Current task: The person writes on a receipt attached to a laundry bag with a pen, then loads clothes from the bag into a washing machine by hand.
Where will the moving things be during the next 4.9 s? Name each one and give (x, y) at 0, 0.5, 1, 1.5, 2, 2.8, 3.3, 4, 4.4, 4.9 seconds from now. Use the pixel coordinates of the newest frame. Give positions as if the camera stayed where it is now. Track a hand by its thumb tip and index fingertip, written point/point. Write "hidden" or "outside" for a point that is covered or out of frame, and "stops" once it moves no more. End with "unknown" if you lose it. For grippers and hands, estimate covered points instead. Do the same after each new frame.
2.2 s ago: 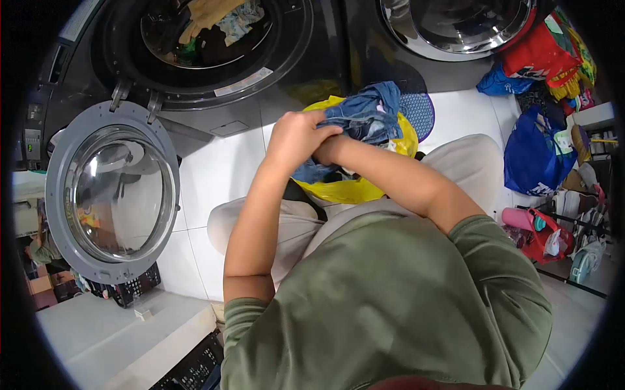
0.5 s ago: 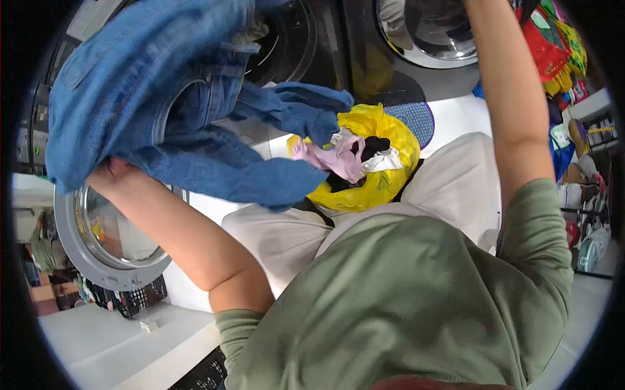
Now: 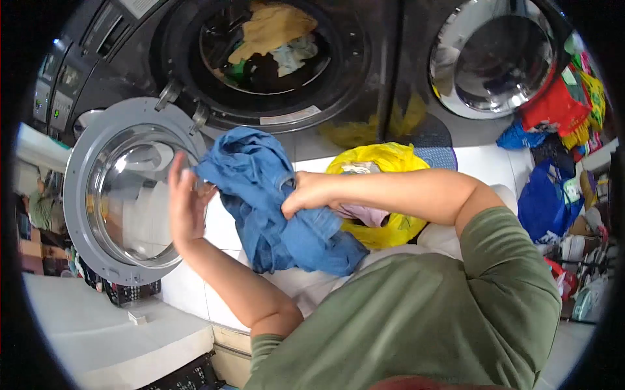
dark blue jeans: (273, 200) (275, 132) (266, 137) (260, 104) hidden hidden (261, 53) stops
light blue faded jeans: hidden (350, 185) (350, 185) (350, 185) (350, 185) (350, 185) (350, 185) (350, 183) (365, 180) (371, 115)
small pink garment: (363, 213) (363, 213) (278, 102) hidden hidden hidden hidden hidden hidden hidden
black garment: (387, 191) (387, 191) (387, 191) (387, 191) (387, 191) (357, 117) (288, 166) hidden hidden hidden
left hand: (186, 172)/(185, 154) (227, 150)/(224, 146) (223, 142)/(224, 139) (225, 135)/(225, 131) (232, 134)/(233, 131) (331, 138)/(312, 112) (260, 140)/(251, 127) (240, 148)/(238, 145) (266, 150)/(267, 145) (334, 164)/(323, 162)
right hand: (286, 216)/(267, 198) (300, 148)/(305, 141) (291, 76)/(294, 78) (269, 127)/(265, 130) (288, 113)/(292, 106) (354, 99)/(348, 99) (282, 142)/(284, 140) (343, 191)/(344, 185) (383, 177)/(375, 159) outside

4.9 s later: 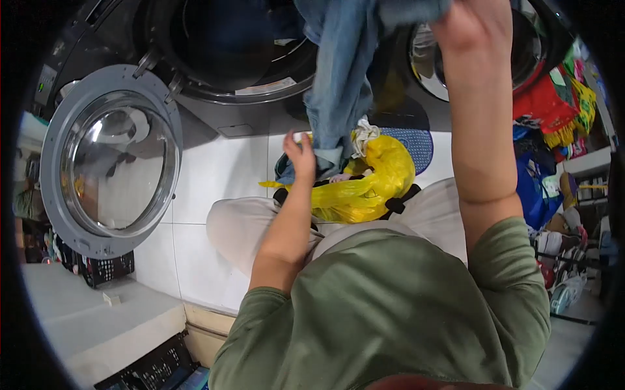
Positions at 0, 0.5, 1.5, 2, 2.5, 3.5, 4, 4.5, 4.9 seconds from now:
light blue faded jeans: (340, 73) (352, 70) (327, 104) (388, 126) (396, 156) (401, 136) (405, 151) (382, 159) (381, 156)
left hand: (305, 134)/(295, 133) (307, 115)/(338, 117) (331, 100)/(326, 93) (395, 141)/(391, 130) (383, 155)/(384, 151) (401, 113)/(390, 100) (410, 150)/(392, 140) (400, 180)/(396, 169) (415, 163)/(413, 156)

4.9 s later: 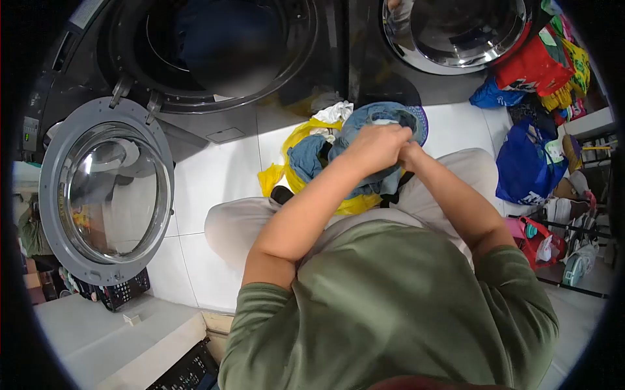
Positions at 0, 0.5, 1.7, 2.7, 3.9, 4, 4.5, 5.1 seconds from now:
light blue faded jeans: (369, 141) (355, 134) (386, 176) (362, 171) (361, 31) (356, 28) (261, 147) (218, 84)
left hand: (403, 146)/(401, 139) (404, 158)/(405, 154) (395, 162)/(389, 153) (371, 139)/(363, 136) (341, 65)/(332, 55) (313, 58)/(311, 47) (203, 119)/(208, 98) (154, 144)/(162, 133)
right hand: (384, 141)/(379, 143) (381, 154)/(375, 147) (398, 201)/(394, 200) (374, 178)/(378, 157) unknown

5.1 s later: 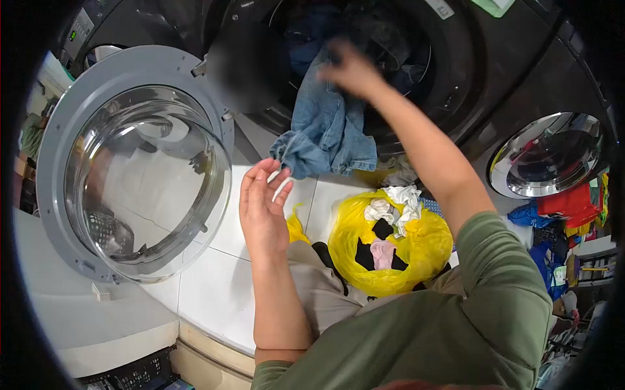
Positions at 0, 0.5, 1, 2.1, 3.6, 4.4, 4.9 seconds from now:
light blue faded jeans: (324, 122) (319, 82) (308, 86) (323, 90) stops
white cloth: (405, 202) (405, 202) (405, 202) (405, 202) (405, 202) (407, 201) (373, 174)
left hand: (257, 175)/(268, 163) (268, 176)/(278, 166) (250, 172)/(258, 162) (370, 210)/(367, 208) (349, 219)/(340, 195) (349, 212)/(343, 189) (388, 178)/(367, 155)
right hand: (321, 74)/(336, 46) (347, 35)/(338, 29) (338, 92)/(334, 89) (451, 365)/(451, 366) (393, 229)/(391, 224) (402, 210)/(406, 207) (385, 210)/(376, 151)

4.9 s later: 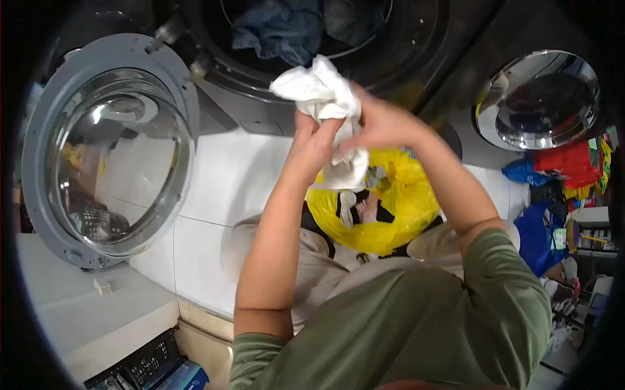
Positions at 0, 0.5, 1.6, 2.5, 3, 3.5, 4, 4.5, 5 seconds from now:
large pink garment: (368, 209) (368, 209) (389, 220) (282, 147) (316, 159) hidden hidden hidden hidden
white and black clothes bunch: hidden hidden hidden hidden hidden (385, 199) (395, 195) (380, 125) hidden
yellow plastic laundry bag: (373, 203) (373, 203) (385, 203) (389, 206) stops
left hand: (342, 113)/(323, 95) (276, 110)/(270, 102) (368, 269)/(358, 262) (192, 128)/(228, 92) (276, 142)/(263, 138) (210, 119)/(218, 115) (277, 111)/(276, 107) (347, 115)/(345, 104) (244, 110)/(252, 110)
right hand: (343, 149)/(329, 88) (330, 96)/(327, 87) (406, 204)/(399, 200) (366, 238)/(353, 195) (324, 193)/(319, 180) (326, 83)/(330, 85) (420, 196)/(412, 185) (384, 139)/(373, 100) (335, 81)/(325, 80)

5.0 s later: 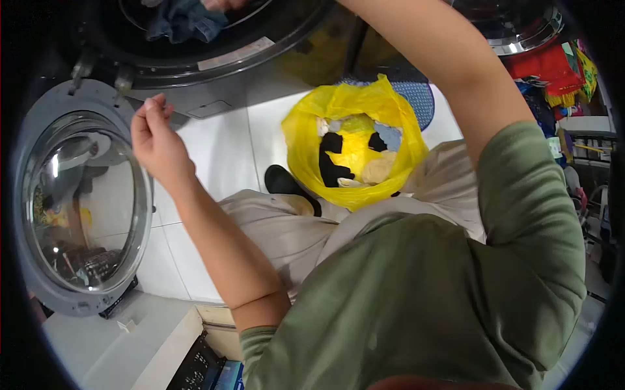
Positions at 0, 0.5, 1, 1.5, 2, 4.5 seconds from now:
pale lavender-white garment: hidden hidden (389, 110) (290, 140) (253, 171) hidden
left hand: (153, 101)/(164, 98) (213, 69)/(218, 72) (232, 61)/(233, 64) (273, 77)/(264, 64) (193, 96)/(205, 111) unknown
right hand: (236, 33)/(231, 36) (396, 108)/(395, 100) (413, 90)/(414, 84) outside (260, 168)/(250, 136) unknown

